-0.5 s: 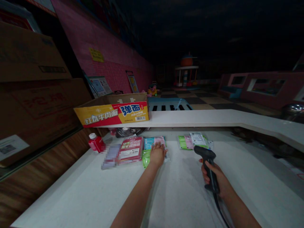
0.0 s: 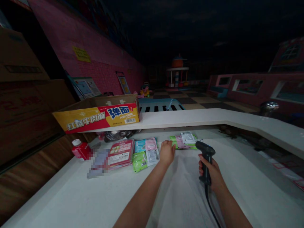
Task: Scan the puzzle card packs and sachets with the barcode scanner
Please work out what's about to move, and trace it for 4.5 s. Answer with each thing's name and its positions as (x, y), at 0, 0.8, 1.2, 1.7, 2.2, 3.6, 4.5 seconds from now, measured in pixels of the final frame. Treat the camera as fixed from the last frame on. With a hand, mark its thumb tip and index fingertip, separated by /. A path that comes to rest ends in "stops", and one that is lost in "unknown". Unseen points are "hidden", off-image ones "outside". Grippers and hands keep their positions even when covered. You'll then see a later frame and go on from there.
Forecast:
black barcode scanner: (207, 158) (210, 155) (205, 158) (198, 161) (196, 163) (201, 161) (200, 160)
white sachet: (188, 137) (186, 136) (176, 147) (175, 152) (173, 151) (142, 143) (139, 145)
left hand: (174, 145)/(173, 143) (186, 140)/(182, 138) (174, 150)/(172, 153) (168, 152)/(169, 153) (166, 153)/(167, 152) (138, 147)/(137, 147) (152, 154)/(146, 149)
right hand: (199, 156)/(200, 156) (204, 152)/(203, 153) (198, 156)/(197, 155) (192, 165)/(190, 160) (190, 169)/(190, 166) (194, 161)/(195, 160) (194, 160)/(194, 160)

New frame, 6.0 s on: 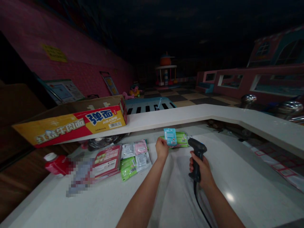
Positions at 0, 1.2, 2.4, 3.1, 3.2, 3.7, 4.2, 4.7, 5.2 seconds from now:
black barcode scanner: (198, 155) (187, 163) (190, 162) (190, 163) (190, 163) (190, 163) (195, 159) (200, 156) (200, 156)
blue sachet: (170, 137) (158, 144) (134, 165) (133, 165) (132, 165) (127, 168) stops
left hand: (164, 141)/(165, 143) (156, 152)/(156, 154) (132, 169)/(133, 168) (139, 174)/(144, 164) (141, 174)/(144, 165) (135, 177)/(138, 167) (157, 167)/(157, 157) (176, 141)/(174, 140) (176, 140)/(175, 142)
right hand: (191, 153)/(192, 153) (180, 164)/(181, 163) (182, 163)/(185, 161) (182, 163)/(185, 162) (182, 163)/(185, 162) (182, 163)/(185, 162) (188, 157)/(190, 157) (193, 152)/(196, 154) (192, 152)/(195, 154)

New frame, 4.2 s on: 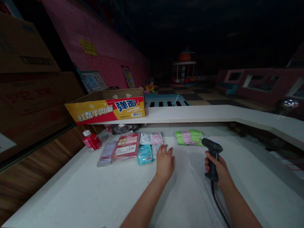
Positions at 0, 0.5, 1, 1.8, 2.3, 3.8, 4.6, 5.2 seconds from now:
black barcode scanner: (213, 156) (219, 155) (219, 154) (206, 162) (210, 178) (209, 157) (212, 156) (219, 154)
green sachet: (197, 136) (197, 136) (198, 134) (177, 143) (176, 142) (157, 151) stops
left hand: (172, 157)/(173, 148) (192, 137)/(189, 135) (192, 136)/(191, 137) (172, 146)/(171, 151) (172, 147)/(171, 150) (152, 153)/(151, 154) (167, 155)/(168, 149) (195, 137)/(187, 134)
right hand: (205, 153)/(206, 153) (211, 149)/(213, 152) (211, 148)/(212, 152) (199, 163)/(199, 161) (202, 180)/(202, 179) (205, 154)/(202, 154) (208, 153)/(205, 153) (214, 149)/(211, 150)

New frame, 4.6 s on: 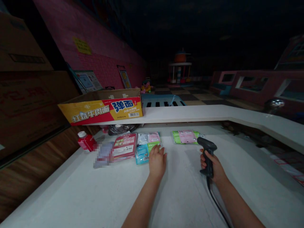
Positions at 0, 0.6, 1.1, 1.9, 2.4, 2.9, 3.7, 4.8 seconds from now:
black barcode scanner: (208, 154) (214, 151) (212, 151) (201, 156) (203, 157) (205, 157) stops
pink sachet: (189, 136) (189, 136) (188, 132) (171, 139) (170, 139) (174, 141) (145, 151) (141, 153)
left hand: (165, 154)/(165, 148) (191, 136)/(184, 134) (188, 137)/(183, 134) (170, 144)/(168, 145) (169, 144)/(168, 145) (171, 145)/(170, 147) (144, 155)/(144, 153) (155, 156)/(157, 148)
right hand: (204, 151)/(201, 151) (210, 147)/(207, 148) (209, 146)/(207, 148) (196, 158)/(194, 156) (198, 159)/(197, 158) (200, 154)/(198, 155) stops

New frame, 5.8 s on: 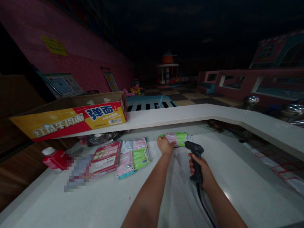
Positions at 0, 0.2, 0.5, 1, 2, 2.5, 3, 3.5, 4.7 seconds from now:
black barcode scanner: (196, 158) (196, 158) (195, 159) (188, 163) (194, 161) (194, 162) (194, 162) (194, 161) (192, 159)
pink sachet: (171, 139) (172, 140) (169, 142) (160, 145) (160, 148) (129, 148) stops
left hand: (174, 142)/(167, 140) (172, 142)/(168, 143) (166, 146)/(165, 148) (157, 154)/(158, 153) (157, 154)/(157, 154) (126, 149)/(127, 149) (142, 155)/(139, 149) (139, 155)/(134, 151) (166, 147)/(161, 143)
right hand: (191, 154)/(190, 155) (191, 154)/(190, 155) (190, 155)/(189, 156) (183, 165)/(182, 163) (189, 159)/(188, 160) (188, 160)/(187, 160) (188, 160)/(187, 160) (188, 160)/(187, 160) (187, 157)/(187, 158)

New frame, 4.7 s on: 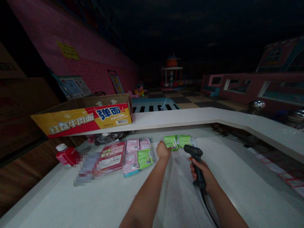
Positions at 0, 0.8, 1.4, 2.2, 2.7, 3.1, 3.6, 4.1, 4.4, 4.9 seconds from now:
green sachet: (170, 142) (164, 144) (163, 145) (146, 144) stops
left hand: (170, 149)/(165, 144) (161, 152)/(162, 150) (160, 152)/(161, 150) (143, 147)/(145, 147) (148, 151)/(148, 147) (153, 153)/(151, 148) (160, 151)/(159, 145) (169, 147)/(164, 144) (167, 148)/(165, 148) (162, 148)/(163, 149)
right hand: (191, 158)/(190, 160) (187, 167)/(185, 163) (188, 166)/(187, 165) (191, 160)/(190, 161) (191, 160)/(191, 161) (191, 160)/(190, 161) (191, 160)/(191, 161) (192, 158)/(191, 159) (192, 158)/(191, 159) (188, 165)/(187, 163)

